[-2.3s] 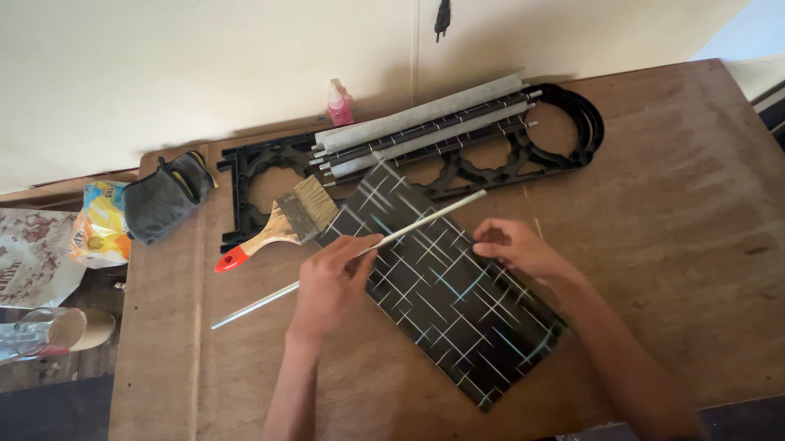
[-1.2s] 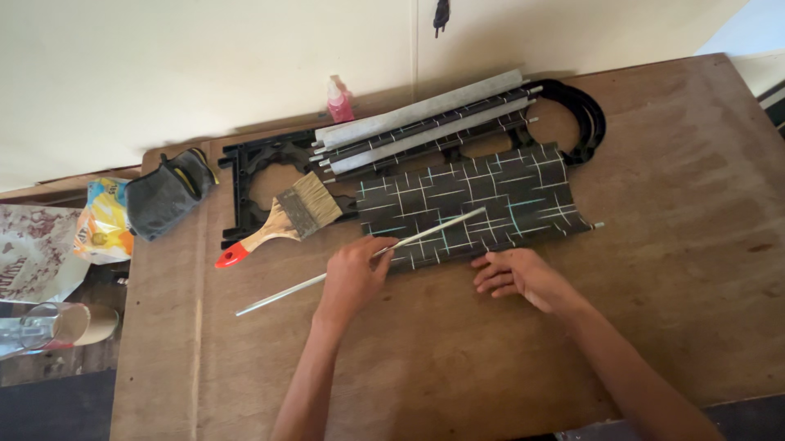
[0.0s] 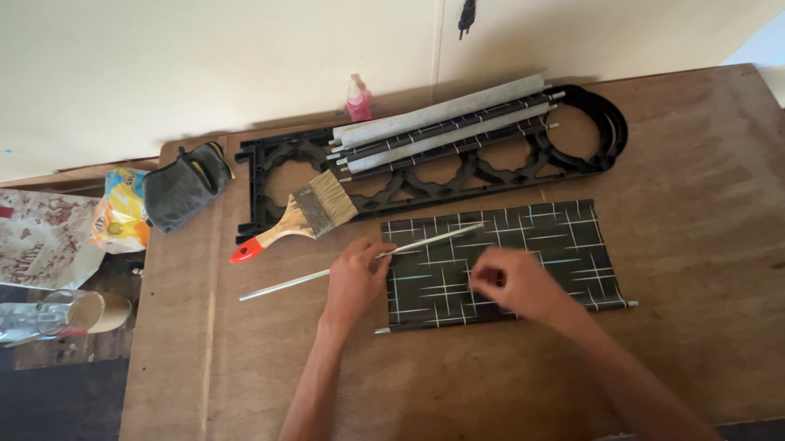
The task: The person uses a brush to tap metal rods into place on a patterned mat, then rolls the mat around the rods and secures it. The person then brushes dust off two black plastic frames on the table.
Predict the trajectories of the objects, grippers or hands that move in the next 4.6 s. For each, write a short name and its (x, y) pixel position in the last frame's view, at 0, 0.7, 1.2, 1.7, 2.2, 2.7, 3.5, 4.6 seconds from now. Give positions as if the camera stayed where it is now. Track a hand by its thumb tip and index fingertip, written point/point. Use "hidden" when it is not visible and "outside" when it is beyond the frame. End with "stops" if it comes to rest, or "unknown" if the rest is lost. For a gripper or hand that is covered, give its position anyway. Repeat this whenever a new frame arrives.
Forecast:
black patterned fabric mat: (500, 263) (500, 263) (531, 287) (544, 287) (541, 281) stops
silver metal rod: (362, 261) (333, 277) (311, 274) (304, 279) (301, 281) (304, 277) stops
left hand: (387, 256)/(390, 246) (403, 262)/(406, 248) (393, 259)/(396, 250) (383, 257)/(386, 249) (380, 258)/(384, 246) (380, 258)/(384, 249) (379, 259)/(385, 248) (385, 264)/(392, 250)
right hand: (469, 287)/(472, 278) (433, 252)/(428, 241) (463, 278)/(460, 234) (435, 247)/(437, 229) (426, 252)/(427, 236) (426, 247)/(427, 238) (429, 247)/(428, 238) (427, 254)/(426, 245)

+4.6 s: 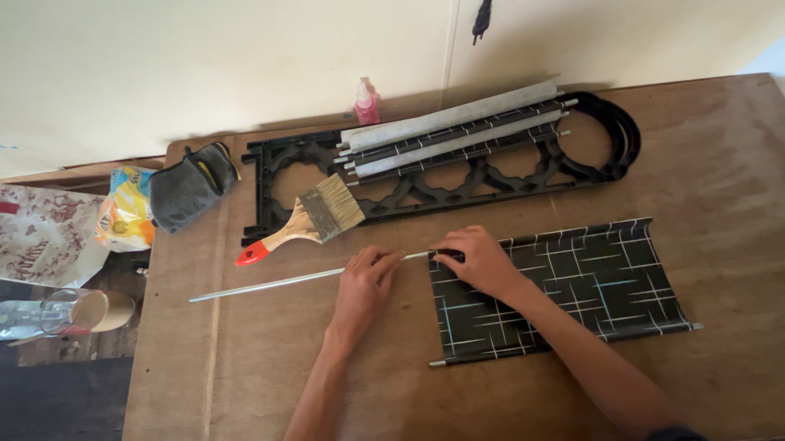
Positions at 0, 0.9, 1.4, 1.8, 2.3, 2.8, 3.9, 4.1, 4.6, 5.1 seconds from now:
black patterned fabric mat: (554, 290) (552, 294) (557, 293) (554, 297) (558, 299) (560, 298) (556, 303) (551, 305) stops
silver metal rod: (312, 276) (319, 273) (334, 269) (345, 270) (360, 266) (379, 261) (415, 258) (425, 259) (421, 259) (415, 262)
left hand: (393, 269)/(400, 254) (406, 271)/(413, 255) (403, 264)/(401, 256) (417, 266)/(419, 256) (406, 266)/(413, 253) (402, 264)/(402, 254) (404, 265)/(400, 257) (419, 267)/(417, 256) (408, 266)/(405, 258) (403, 268)/(399, 259)

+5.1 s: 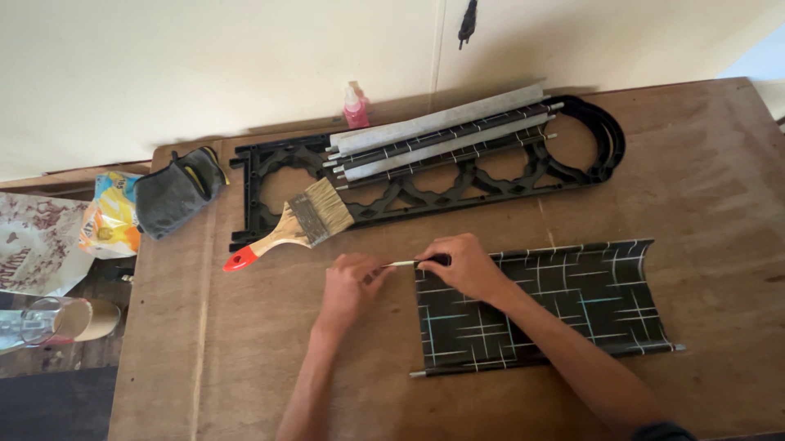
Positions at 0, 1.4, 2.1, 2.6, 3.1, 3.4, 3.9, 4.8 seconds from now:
black patterned fabric mat: (540, 307) (528, 312) (509, 308) (505, 298) (480, 287) (481, 291) (483, 289) (476, 290)
silver metal rod: (405, 263) (395, 273) (503, 252) (495, 245) (481, 235) (476, 253) hidden hidden
left hand: (393, 270)/(389, 260) (389, 253)/(380, 223) (385, 249)/(390, 225) (388, 254)/(388, 243) (364, 249)/(364, 238) (413, 264)/(412, 257) (416, 268)/(413, 258) (432, 289)/(428, 281)
right hand: (421, 266)/(418, 257) (411, 277)/(409, 268) (389, 278)/(384, 267) (392, 258)/(397, 241) (467, 243)/(460, 232) (466, 263)/(458, 251) (469, 263)/(465, 256) (471, 283)/(469, 267)

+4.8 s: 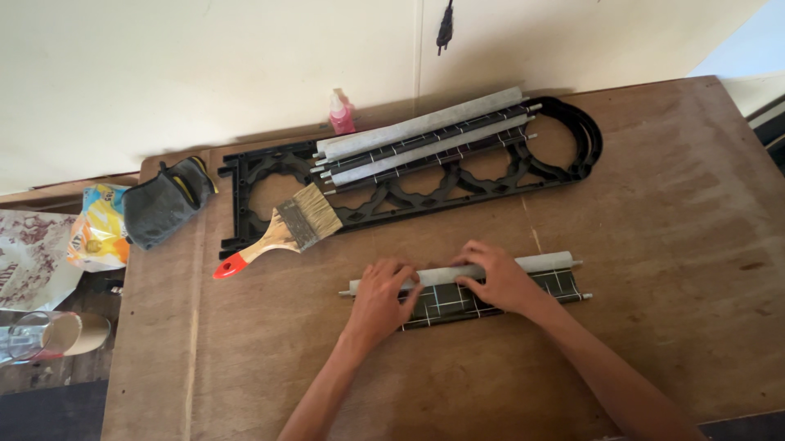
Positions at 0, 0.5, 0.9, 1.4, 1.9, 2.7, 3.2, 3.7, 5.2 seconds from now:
black patterned fabric mat: (461, 288) (454, 286) (452, 282) (426, 216) (414, 134) (435, 130) (588, 133) (730, 192) (661, 177)
bundle of rolled gray and black mats: (424, 138) (424, 138) (424, 138) (424, 138) (419, 130) (436, 124) (590, 130) (743, 187) (666, 153)
left hand: (418, 289)/(413, 280) (426, 307)/(415, 285) (423, 298)/(417, 287) (390, 244)/(394, 224) (385, 152)/(383, 138) (381, 164)/(376, 142) (449, 170)/(450, 150) (554, 220)/(561, 202) (485, 224)/(488, 199)
right hand: (455, 281)/(454, 266) (459, 290)/(457, 278) (449, 307)/(455, 284) (438, 235)/(425, 196) (431, 173)/(416, 105) (444, 150)/(438, 124) (569, 151)/(582, 120) (698, 187)/(744, 171) (524, 188)/(542, 145)

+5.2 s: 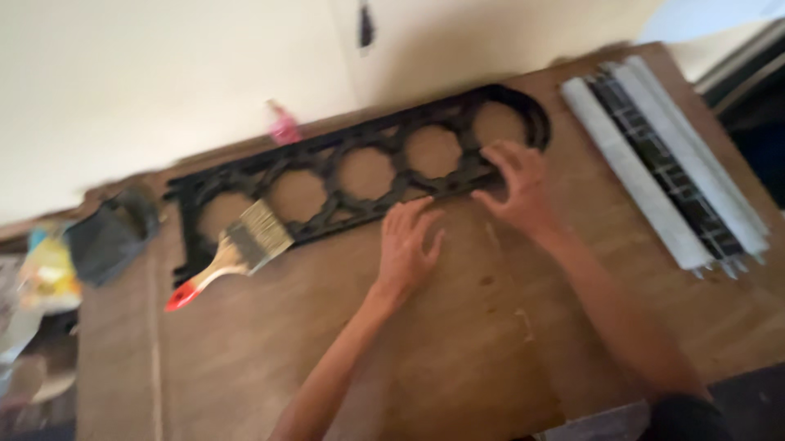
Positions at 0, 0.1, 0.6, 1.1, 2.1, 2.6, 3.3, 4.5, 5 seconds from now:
paintbrush with red-tipped handle: (237, 254) (237, 254) (237, 254) (232, 251) (275, 321) (268, 311) (264, 309) (320, 280) (364, 258)
black plastic frame with rings: (362, 179) (362, 179) (362, 179) (365, 178) (414, 242) (404, 230) (407, 227) (389, 297) (388, 297)
left hand: (439, 235)/(438, 210) (393, 235)/(385, 213) (279, 262)/(253, 233) (270, 252)/(232, 223) (329, 326)/(294, 263) (318, 318)/(284, 255) (315, 310)/(285, 253) (372, 290)/(348, 222) (415, 279)/(393, 203)
right hand: (477, 194)/(488, 149) (427, 217)/(426, 175) (363, 231)/(358, 217) (358, 230)/(359, 219) (407, 303)/(407, 289) (386, 264)/(386, 239) (382, 217)/(372, 178) (389, 252)/(378, 222) (404, 245)/(398, 222)

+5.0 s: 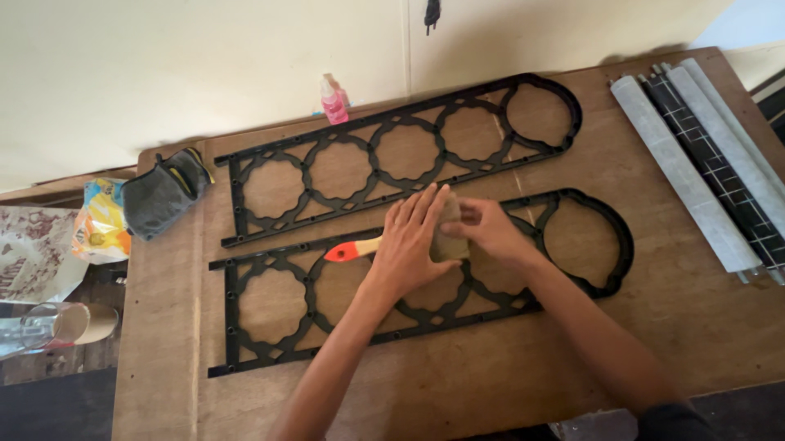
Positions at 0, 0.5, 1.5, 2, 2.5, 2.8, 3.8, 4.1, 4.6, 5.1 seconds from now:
paintbrush with red-tipped handle: (402, 239) (405, 206) (382, 220) (358, 219) (341, 218) (360, 216) (339, 220) (352, 222) (368, 223) (351, 216)
black plastic frame with rings: (427, 279) (427, 279) (446, 270) (546, 229) (532, 241) (523, 238) stops
left hand: (455, 263)/(441, 184) (419, 222)/(410, 220) (402, 218)/(395, 214) (379, 217)/(370, 209) (360, 215)/(346, 193) (374, 219)/(363, 198) (343, 231)/(340, 214) (353, 235)/(346, 231) (366, 233)/(360, 222) (352, 229)/(343, 221)
right hand: (445, 228)/(438, 205) (451, 206)/(446, 188) (468, 244)/(463, 204) (529, 202)/(527, 163) (421, 213)/(419, 203) stops

